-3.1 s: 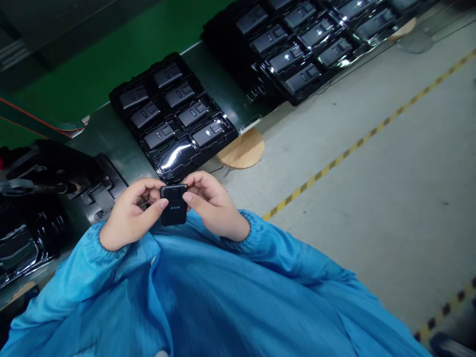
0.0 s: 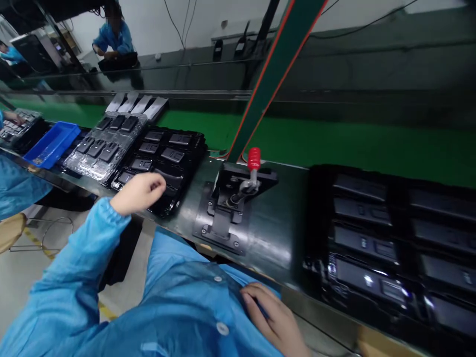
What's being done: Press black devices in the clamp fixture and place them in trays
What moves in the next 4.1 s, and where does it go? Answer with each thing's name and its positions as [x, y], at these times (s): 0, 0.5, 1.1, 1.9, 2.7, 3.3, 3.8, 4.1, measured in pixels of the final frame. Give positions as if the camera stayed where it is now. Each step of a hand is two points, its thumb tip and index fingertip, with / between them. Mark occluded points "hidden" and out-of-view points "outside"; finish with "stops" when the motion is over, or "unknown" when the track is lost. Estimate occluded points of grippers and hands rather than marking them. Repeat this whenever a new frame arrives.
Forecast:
black device: [173, 155] [176, 156] [170, 164] [220, 227] [220, 230] [224, 224] [238, 228] [238, 228]
red-handled clamp lever: [254, 159] [254, 159] [254, 159] [254, 159] [254, 159] [254, 159] [257, 153] [267, 186]
left hand: [164, 188]/[166, 190] [168, 159]/[179, 150] [167, 172]/[171, 160] [216, 237]/[219, 222] [222, 238]/[219, 220] [220, 234]/[219, 218] [212, 243]/[219, 233] [228, 221]/[235, 208]
right hand: [243, 299]/[238, 297] [238, 297]/[234, 296] [214, 272]/[207, 264] [223, 246]/[222, 226] [229, 235]/[224, 220] [244, 229]/[237, 219] [262, 148]/[261, 147] [273, 156]/[269, 185]

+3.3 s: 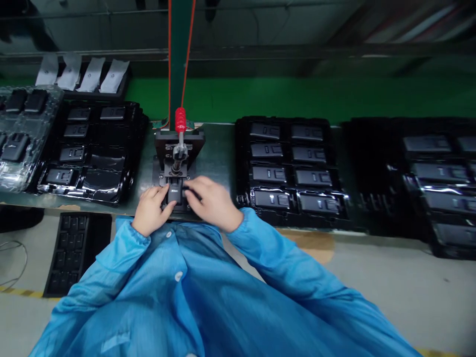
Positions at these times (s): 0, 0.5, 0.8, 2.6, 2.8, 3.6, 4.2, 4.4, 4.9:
black device: [175, 191] [179, 193] [179, 193] hidden hidden hidden [175, 193] [175, 192] [174, 201]
red-handled clamp lever: [181, 120] [178, 114] [184, 147] hidden hidden hidden [179, 119] stops
left hand: [174, 202]/[171, 187] [165, 213]/[169, 202] [157, 192]/[161, 177] unknown
right hand: [189, 191]/[184, 183] [179, 107]/[179, 106] [173, 110]/[178, 145] unknown

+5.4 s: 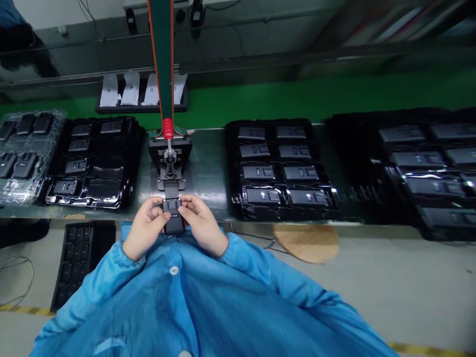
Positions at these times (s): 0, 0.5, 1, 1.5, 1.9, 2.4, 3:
black device: [173, 215] [174, 218] [172, 225] [163, 218] [169, 225] [181, 231] [181, 235]
left hand: [171, 213]/[164, 202] [172, 215]/[164, 205] [169, 219]/[163, 210] [160, 216]/[152, 206] [165, 224]/[156, 209] [176, 231]/[167, 213] [177, 233]/[168, 216]
right hand: [177, 208]/[179, 200] [179, 210]/[180, 203] [173, 213]/[176, 206] [166, 209]/[169, 202] [174, 215]/[175, 207] [187, 221]/[186, 212] [186, 224]/[186, 214]

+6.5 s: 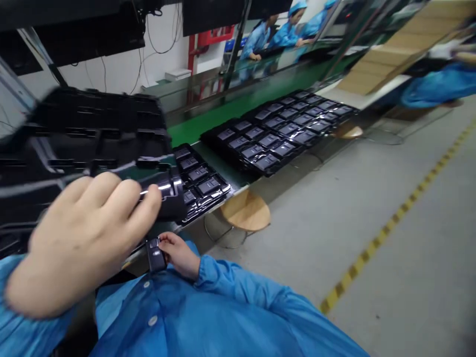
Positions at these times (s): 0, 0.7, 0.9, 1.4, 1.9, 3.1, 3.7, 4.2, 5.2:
black device: [155, 255] [186, 256] [187, 251] [186, 250] [186, 249] [180, 249] [183, 247] [186, 236] [170, 224]
black plastic tray: [93, 159] [179, 180] [184, 178] stops
left hand: [142, 214]/[162, 201] [206, 208]/[207, 198] [208, 208]/[208, 195] [218, 199]/[215, 189] [225, 194]/[223, 188] [193, 201]/[187, 184] [202, 208]/[203, 186] [181, 225]/[182, 221] [164, 221]/[160, 214]
right hand: [157, 245]/[159, 241] [188, 245]/[188, 243] [190, 242]/[190, 240] [190, 241]/[190, 239] [189, 240]/[189, 238] [180, 238]/[182, 237] [184, 239]/[185, 236] [191, 228]/[191, 223] [174, 215]/[175, 213]

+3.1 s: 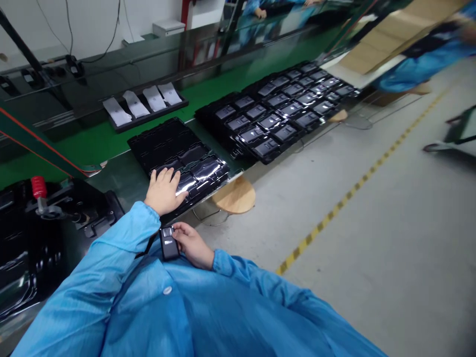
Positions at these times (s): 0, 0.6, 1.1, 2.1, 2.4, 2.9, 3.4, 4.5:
black device: [170, 243] [172, 242] [178, 236] [159, 231] [154, 227] [155, 218] [127, 240] [110, 237]
left hand: [185, 191]/[178, 171] [194, 198]/[195, 173] [172, 225]/[172, 219] [152, 227]/[146, 217] [147, 226]/[142, 214] [147, 210]/[144, 206] [120, 233]/[118, 231] [101, 240]/[101, 232]
right hand: [170, 232]/[171, 229] [174, 234]/[175, 229] [183, 228]/[183, 220] [164, 220]/[165, 213] [159, 217]/[161, 210] [157, 207]/[159, 202] [132, 240]/[129, 221] [112, 248]/[103, 229]

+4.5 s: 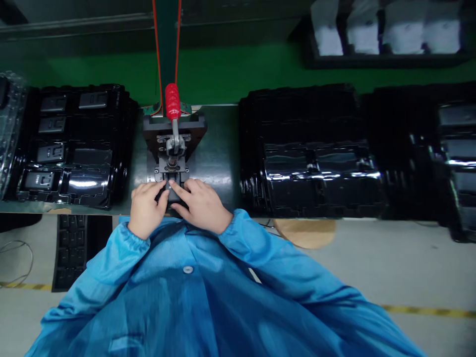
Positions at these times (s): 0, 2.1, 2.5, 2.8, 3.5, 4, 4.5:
black device: [175, 193] [175, 185] [176, 186] [175, 184] [200, 205] [296, 171] [343, 91]
red-handled clamp lever: [173, 101] [178, 83] [170, 103] stops
left hand: [166, 192]/[167, 183] [170, 189]/[167, 198] [170, 189]/[169, 195] [167, 187]/[167, 191] [205, 212]/[191, 198] [276, 185]/[267, 169] [249, 175]/[245, 164]
right hand: [173, 205]/[170, 181] [145, 78]/[146, 109] [217, 146]/[208, 152] [178, 187]/[179, 177] [205, 210]/[211, 204] [324, 160]/[318, 156] [362, 86]/[364, 88]

